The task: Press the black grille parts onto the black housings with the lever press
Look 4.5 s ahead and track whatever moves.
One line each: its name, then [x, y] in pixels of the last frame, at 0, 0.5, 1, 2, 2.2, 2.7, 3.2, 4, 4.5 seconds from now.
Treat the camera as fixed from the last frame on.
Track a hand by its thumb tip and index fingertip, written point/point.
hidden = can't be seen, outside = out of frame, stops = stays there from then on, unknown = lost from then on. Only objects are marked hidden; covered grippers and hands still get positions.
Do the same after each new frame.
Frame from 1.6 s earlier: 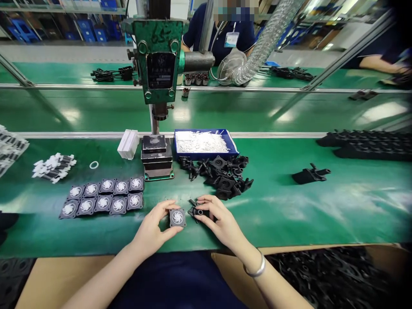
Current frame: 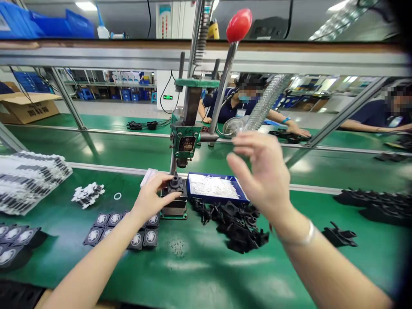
press lever with red knob: [227, 73] [276, 129] [264, 114] [222, 90] [222, 90] [222, 90] [222, 90] [222, 90] hidden
black housing with white impeller: [174, 190] [176, 180] [174, 181] [318, 242] [332, 235] [368, 233] [353, 233] [326, 231] [326, 231]
black grille part: [175, 183] [176, 171] [174, 174] [323, 234] [337, 228] [370, 227] [355, 227] [330, 226] [330, 226]
black housing with white impeller: [151, 238] [151, 238] [151, 238] [151, 238] [151, 238] [151, 238] [162, 249] [184, 268] [185, 269]
black grille part: hidden hidden hidden hidden hidden hidden [263, 237] [203, 258] [198, 258]
left hand: [179, 196]/[175, 183] [181, 181]/[177, 171] [182, 181]/[177, 171] [218, 263]/[224, 252] [217, 264]/[224, 256] [215, 263]/[228, 262] [172, 251]/[175, 225] [184, 275]/[182, 244] [187, 278]/[182, 246]
right hand: [227, 157]/[233, 141] [240, 133]/[263, 129] [239, 113]/[255, 90] [311, 233]/[324, 238] [320, 230]/[334, 234] [332, 218]/[348, 219] [261, 242]/[258, 234] [212, 253]/[204, 244] [196, 262]/[195, 254]

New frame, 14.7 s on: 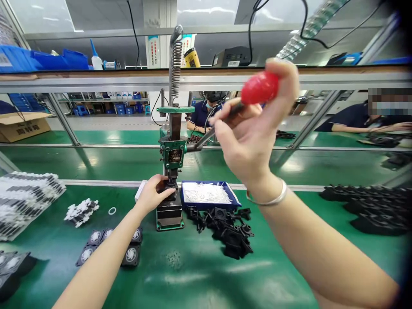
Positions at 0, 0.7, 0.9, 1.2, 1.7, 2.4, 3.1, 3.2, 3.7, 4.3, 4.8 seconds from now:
press lever with red knob: [225, 118] [202, 104] stops
black housing with white impeller: [167, 189] [246, 215] [303, 240] [329, 231] [341, 239] stops
black grille part: [169, 182] [253, 211] [310, 234] [333, 226] [347, 232] stops
black housing with white impeller: [131, 254] [131, 254] [131, 254] [131, 254] [131, 254] [131, 254] [131, 254] [131, 254] [131, 254] [160, 268] [179, 284]
black grille part: hidden hidden hidden hidden hidden hidden [221, 237] [228, 247] [219, 258] [208, 259] [196, 256]
left hand: [174, 189]/[169, 182] [198, 215]/[194, 192] [172, 198]/[171, 186] [176, 205]/[178, 186] [176, 206]/[181, 183] [175, 206]/[180, 184] [173, 212]/[180, 186] [173, 213]/[180, 186] [167, 234]/[165, 203] [164, 276]/[164, 254] [187, 301]/[179, 267]
right hand: [220, 120]/[271, 63] [247, 216]/[256, 210] [299, 226]/[314, 233] [307, 215]/[318, 213] [220, 238]/[212, 231] [182, 239]/[179, 228] [216, 240]/[214, 230] [223, 247]/[227, 235] [217, 262]/[215, 251] [202, 259]/[208, 257] [195, 258]/[199, 258]

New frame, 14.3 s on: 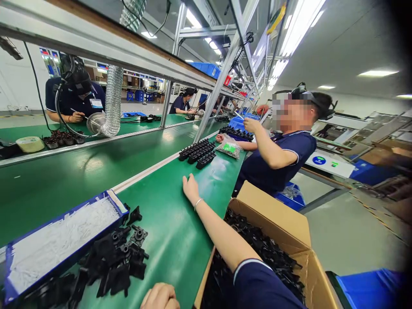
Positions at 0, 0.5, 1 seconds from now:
right hand: [179, 178]/[182, 174] [133, 240]/[133, 235] [136, 236]/[142, 228]

